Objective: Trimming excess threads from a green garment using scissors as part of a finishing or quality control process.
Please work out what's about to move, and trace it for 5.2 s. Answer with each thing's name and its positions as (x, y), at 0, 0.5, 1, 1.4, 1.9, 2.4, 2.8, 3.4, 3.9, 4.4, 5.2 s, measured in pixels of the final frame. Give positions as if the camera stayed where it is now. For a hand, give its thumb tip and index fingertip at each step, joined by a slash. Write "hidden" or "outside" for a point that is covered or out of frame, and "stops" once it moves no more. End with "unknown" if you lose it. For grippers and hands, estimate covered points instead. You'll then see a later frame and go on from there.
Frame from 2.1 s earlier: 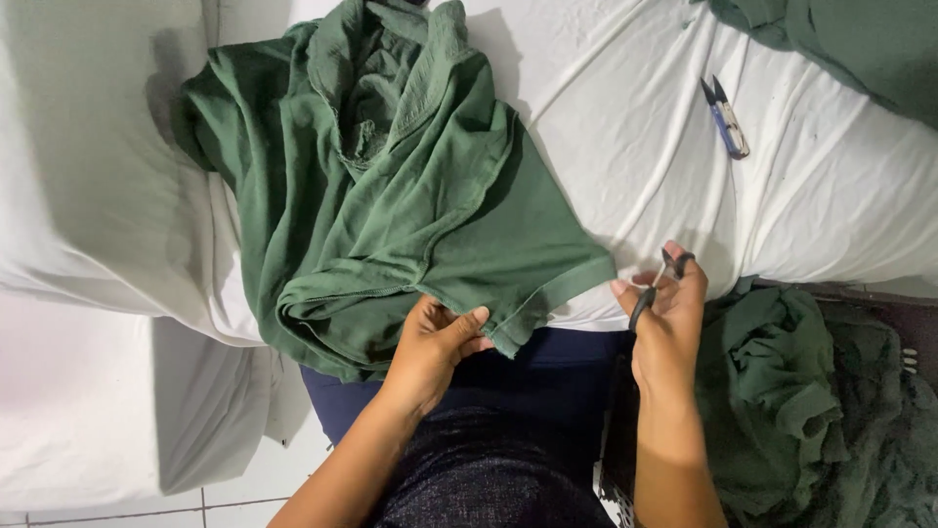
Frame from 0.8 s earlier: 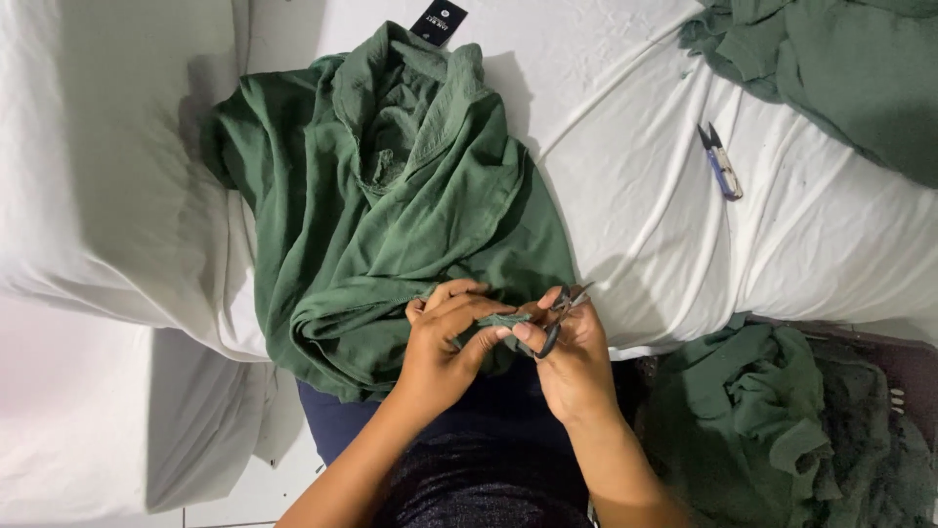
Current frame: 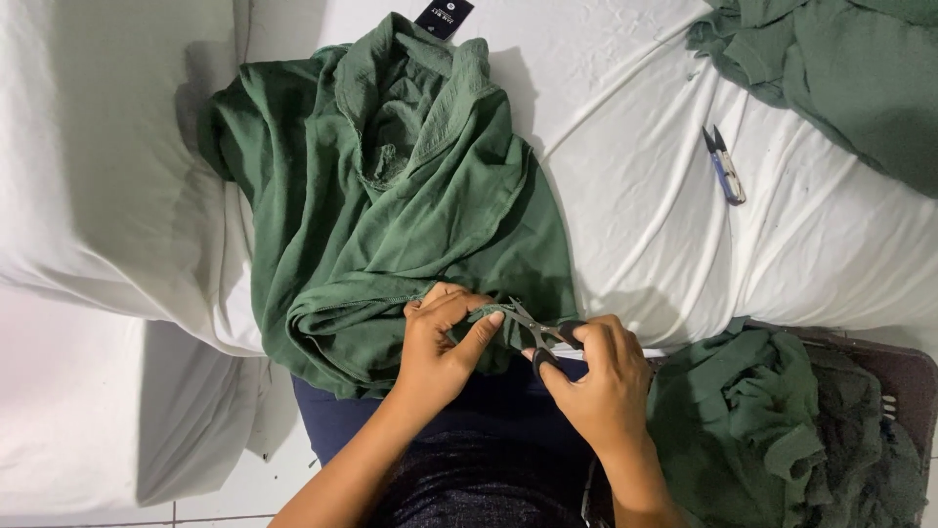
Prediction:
black-handled scissors: (544, 336) (548, 337) (556, 336) (532, 338) (532, 338) (566, 338) (547, 356) (547, 353) (558, 351) (556, 333) (555, 312)
left hand: (499, 316)/(499, 314) (499, 314)/(499, 314) (498, 315)/(496, 311) (498, 316)/(499, 308) (496, 318)/(495, 309) (494, 318)/(505, 307) (484, 318)/(495, 316) (476, 315)/(494, 314) (479, 322)/(487, 322) (487, 328)/(501, 316) (477, 318)/(478, 306)
right hand: (534, 349)/(574, 341) (539, 343)/(578, 349) (539, 349)/(586, 345) (531, 353)/(570, 350) (532, 346)/(566, 353) (542, 362)/(585, 353) (530, 383)/(581, 383) (537, 368)/(582, 380) (537, 386)/(580, 374) (517, 342)/(547, 322) (520, 338)/(516, 327)

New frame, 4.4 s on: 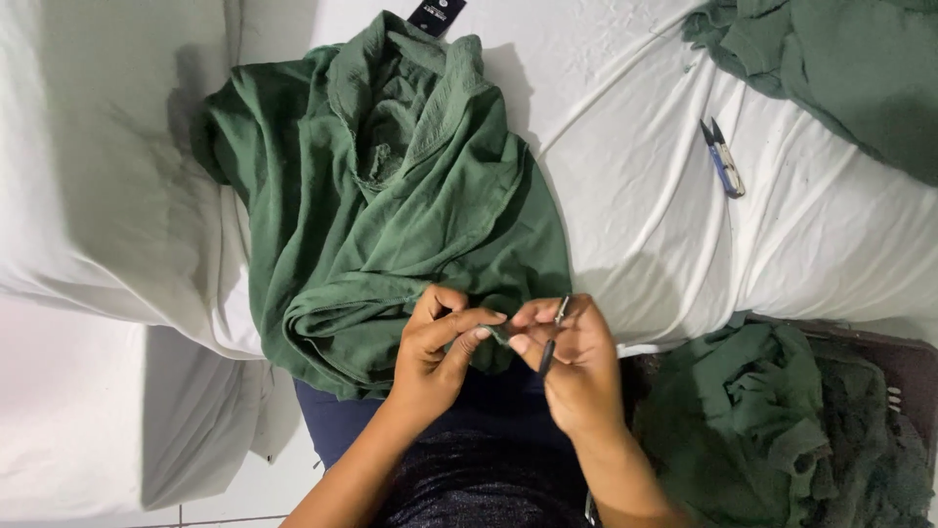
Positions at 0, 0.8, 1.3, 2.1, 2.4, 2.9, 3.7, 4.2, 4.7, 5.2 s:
black-handled scissors: (555, 331) (553, 311) (548, 324) (519, 324) (521, 320) (550, 311) (520, 319) (532, 311) (513, 322) (514, 316)
left hand: (485, 327)/(499, 315) (476, 317)/(477, 305) (472, 313)/(468, 307) (470, 315)/(476, 311) (472, 316)/(478, 312) (475, 313)/(477, 307) (468, 311)/(474, 308) (463, 303)/(467, 298) (467, 303)/(466, 290) (466, 309)/(470, 297)
right hand: (516, 341)/(546, 321) (518, 337)/(514, 326) (523, 339)/(562, 331) (532, 333)/(555, 322) (532, 326)/(558, 321) (547, 307)/(570, 316) (523, 327)/(554, 319) (515, 330)/(557, 315) (519, 332)/(548, 324) (534, 316)/(551, 319)

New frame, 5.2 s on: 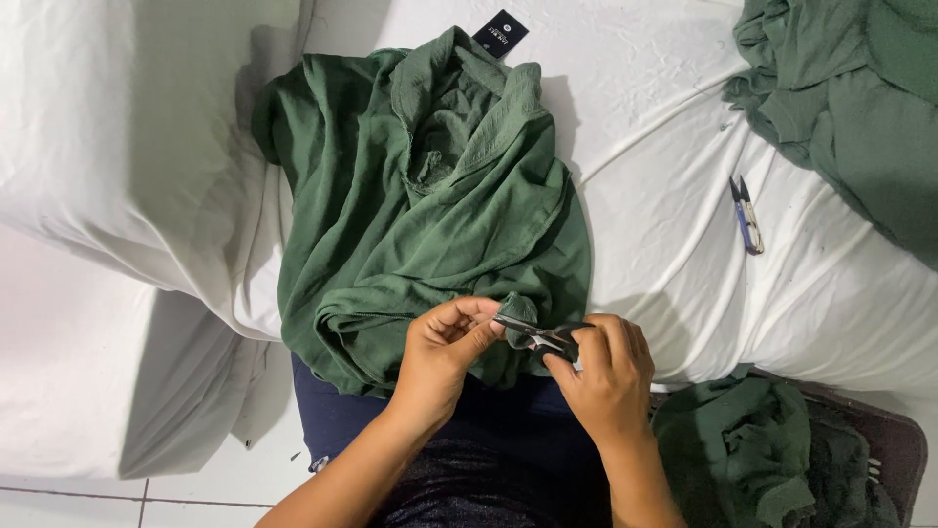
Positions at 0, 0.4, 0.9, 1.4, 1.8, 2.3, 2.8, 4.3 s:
black-handled scissors: (539, 336) (540, 336) (566, 337) (554, 341) (560, 350) (535, 357) (530, 351) (520, 358)
left hand: (500, 323)/(504, 311) (501, 327)/(500, 316) (499, 327)/(502, 291) (509, 337)/(524, 306) (489, 309)/(494, 317) (495, 316)/(503, 301) (491, 312)/(497, 319) (491, 321)/(496, 325)
right hand: (557, 339)/(577, 344) (556, 330)/(578, 348) (545, 343)/(579, 355) (532, 353)/(542, 349) (538, 368)/(544, 358) (515, 380)/(537, 374) (516, 379)/(547, 365) (502, 386)/(538, 376)

